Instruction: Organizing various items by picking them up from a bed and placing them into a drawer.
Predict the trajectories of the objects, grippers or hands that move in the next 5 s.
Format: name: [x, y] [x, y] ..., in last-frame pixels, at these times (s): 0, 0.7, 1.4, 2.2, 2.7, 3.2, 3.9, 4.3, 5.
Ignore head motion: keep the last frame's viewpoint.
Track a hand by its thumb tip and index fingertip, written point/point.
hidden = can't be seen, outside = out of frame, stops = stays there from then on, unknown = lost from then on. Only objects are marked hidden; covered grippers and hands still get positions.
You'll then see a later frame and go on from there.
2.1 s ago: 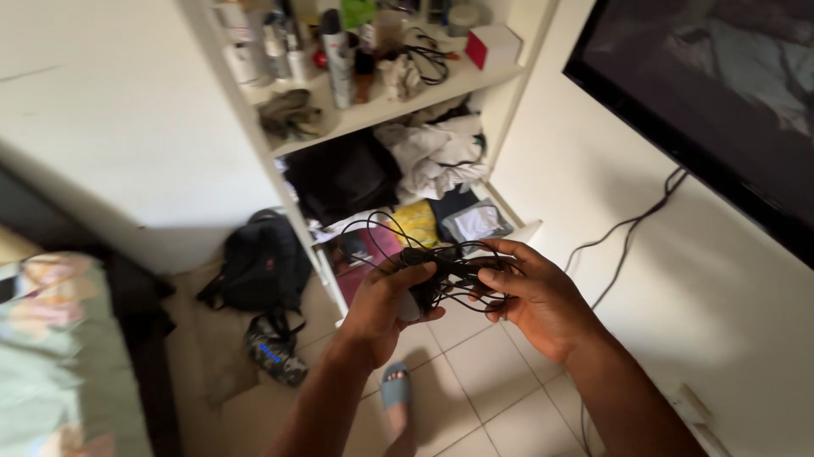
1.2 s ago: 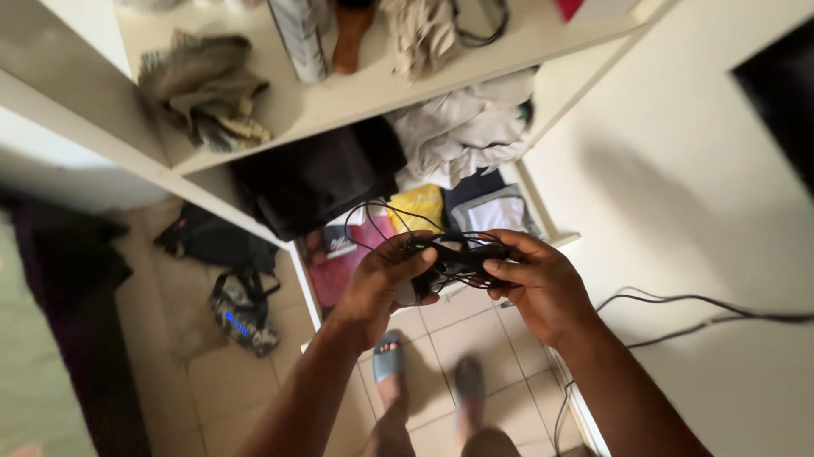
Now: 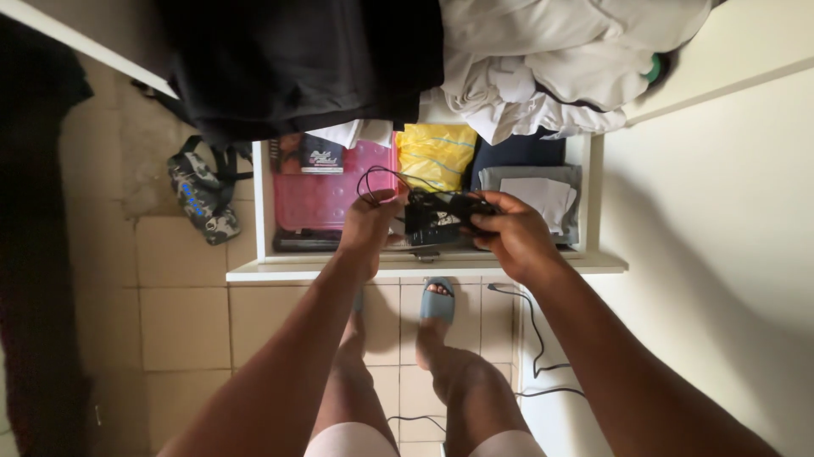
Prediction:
black cable bundle with adapter: [439, 213] [437, 187] [426, 190] [364, 357] hidden hidden hidden hidden hidden
left hand: [405, 197]/[394, 194] [415, 189]/[410, 192] [413, 198]/[388, 189] [64, 369]/[91, 248] unknown
right hand: [472, 219]/[472, 194] [462, 192]/[460, 173] [446, 203]/[447, 180] [327, 249]/[306, 187] unknown

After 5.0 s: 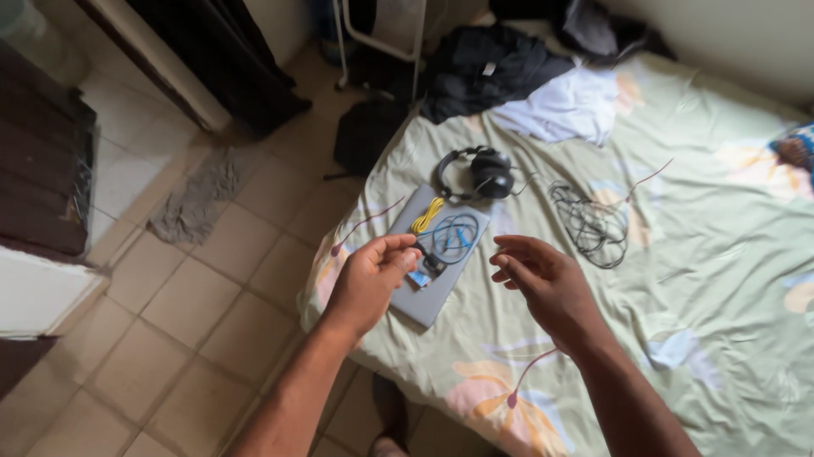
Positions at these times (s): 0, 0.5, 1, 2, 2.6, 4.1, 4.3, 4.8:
coiled yellow cable: [427, 213] [427, 213] [427, 213] [429, 208] [430, 195] [397, 212] [403, 209] [421, 185]
looped blue cable: [453, 237] [453, 237] [453, 237] [453, 237] [453, 237] [464, 234] [471, 241] [488, 205]
left hand: [412, 258]/[413, 240] [409, 246]/[409, 236] [419, 234]/[415, 230] [389, 199]/[390, 199] [424, 181]/[423, 186] [402, 202]/[398, 203] [407, 200]/[402, 201] [436, 184]/[433, 182]
right hand: [497, 258]/[496, 240] [478, 229]/[479, 221] [490, 223]/[491, 221] [420, 206]/[428, 196] [434, 185]/[440, 184] [470, 233]/[477, 238] [482, 239]/[484, 238] [499, 195]/[500, 190]

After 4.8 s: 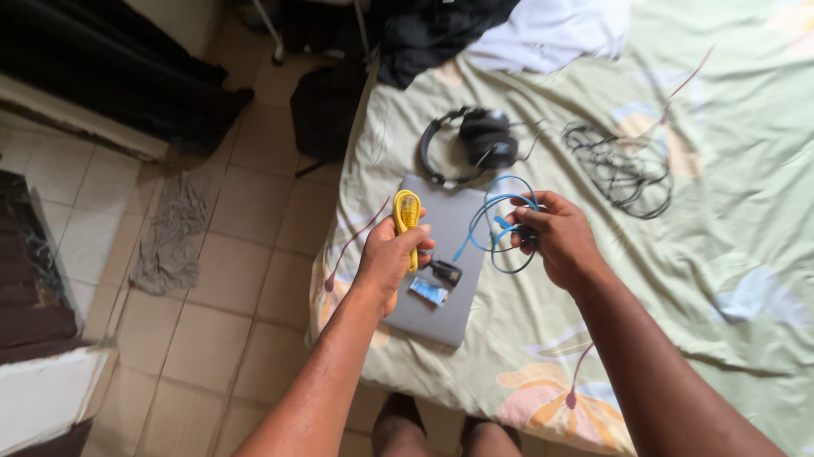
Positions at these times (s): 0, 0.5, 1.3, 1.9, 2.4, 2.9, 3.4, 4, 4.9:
coiled yellow cable: [407, 223] [494, 148] outside hidden hidden hidden hidden hidden outside
looped blue cable: [504, 225] [634, 149] outside hidden hidden hidden hidden outside outside
left hand: [428, 228]/[422, 216] [589, 108]/[554, 103] outside unknown
right hand: [515, 211]/[514, 200] [694, 119]/[673, 93] outside unknown

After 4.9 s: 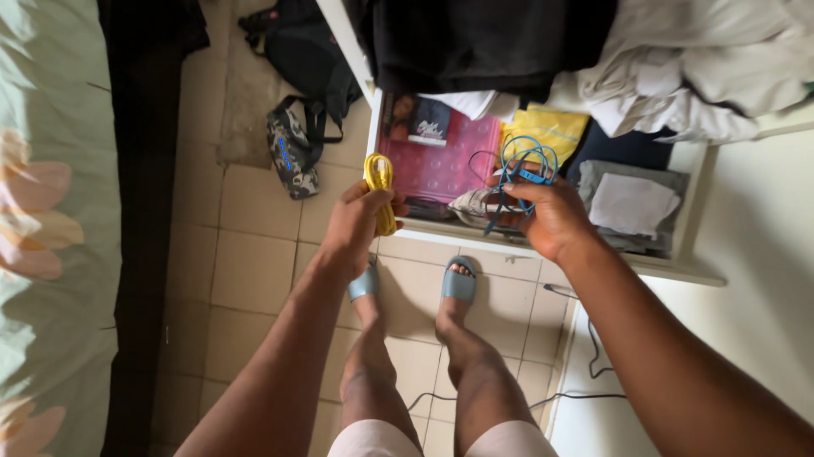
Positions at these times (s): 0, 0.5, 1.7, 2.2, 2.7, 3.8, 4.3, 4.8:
coiled yellow cable: [380, 190] [364, 194] [402, 182] [399, 179] [395, 168] [329, 305] hidden hidden
looped blue cable: [524, 175] [460, 168] [427, 199] [427, 199] [427, 199] [427, 199] hidden hidden
left hand: [391, 193]/[393, 192] [371, 197]/[372, 189] [391, 174]/[392, 171] [368, 182]/[367, 179] [380, 172]/[379, 168] [204, 225]/[226, 171] outside outside
right hand: [500, 188]/[507, 166] [447, 182]/[447, 161] [410, 179]/[411, 171] [410, 181]/[410, 172] [432, 180]/[431, 166] [406, 165]/[394, 117] outside outside

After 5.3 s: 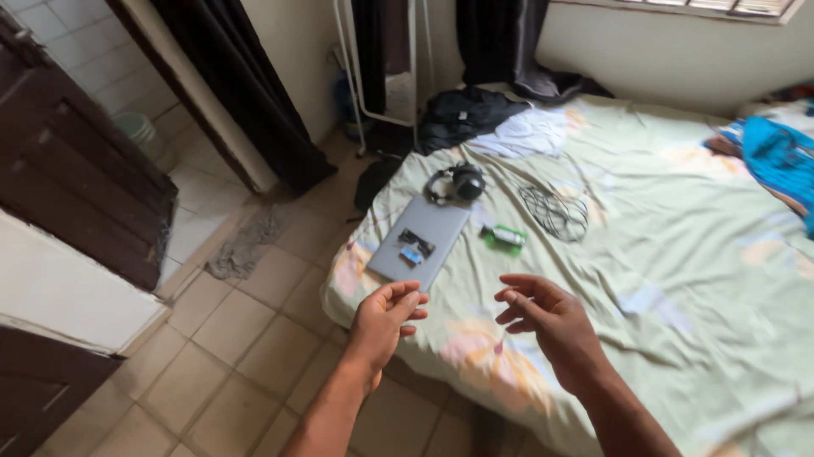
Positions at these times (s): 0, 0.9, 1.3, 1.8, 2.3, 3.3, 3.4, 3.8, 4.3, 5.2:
black headphones with cord: [455, 185] [455, 185] [455, 185] [455, 185] [460, 184] [479, 173] [484, 163] [521, 128] [593, 123] [727, 266]
left hand: [414, 295]/[419, 288] [476, 176]/[477, 180] [465, 178]/[465, 182] [438, 184]/[433, 182] [442, 178]/[430, 174] [465, 160]/[455, 161] [469, 151]/[458, 151] [519, 111]/[507, 110] [606, 129]/[600, 119] [667, 302]/[746, 312]
right hand: [508, 295]/[500, 281] [551, 179]/[546, 179] [541, 185]/[544, 188] [540, 205]/[565, 191] [535, 201]/[563, 177] [568, 196]/[573, 199] [574, 187]/[579, 190] [608, 155]/[615, 159] [603, 124]/[608, 137] [756, 272]/[752, 283]

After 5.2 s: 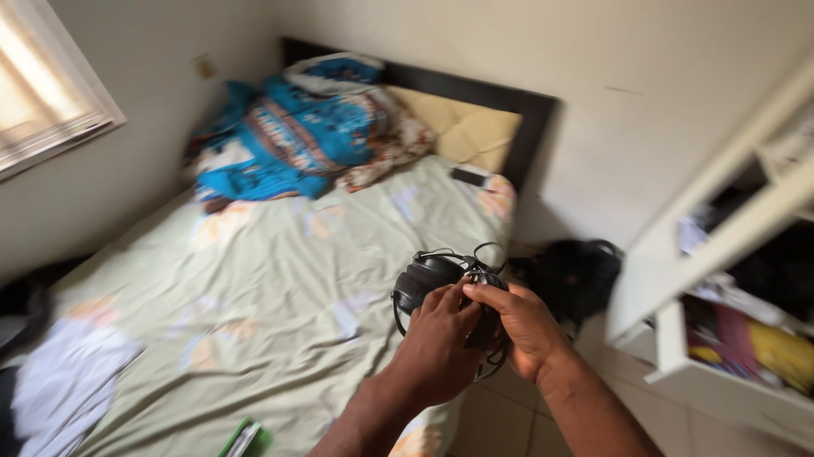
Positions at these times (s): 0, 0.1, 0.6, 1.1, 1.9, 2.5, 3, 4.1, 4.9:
black headphones with cord: [439, 292] [493, 297] outside outside outside outside outside [762, 335] [766, 339]
left hand: [479, 350]/[489, 302] [521, 360]/[538, 316] outside/[797, 338] outside outside outside outside [769, 335]/[752, 338] [750, 339]/[720, 341]
right hand: [467, 287]/[471, 292] [524, 295]/[527, 298] outside outside outside outside outside [784, 337]/[780, 332] outside

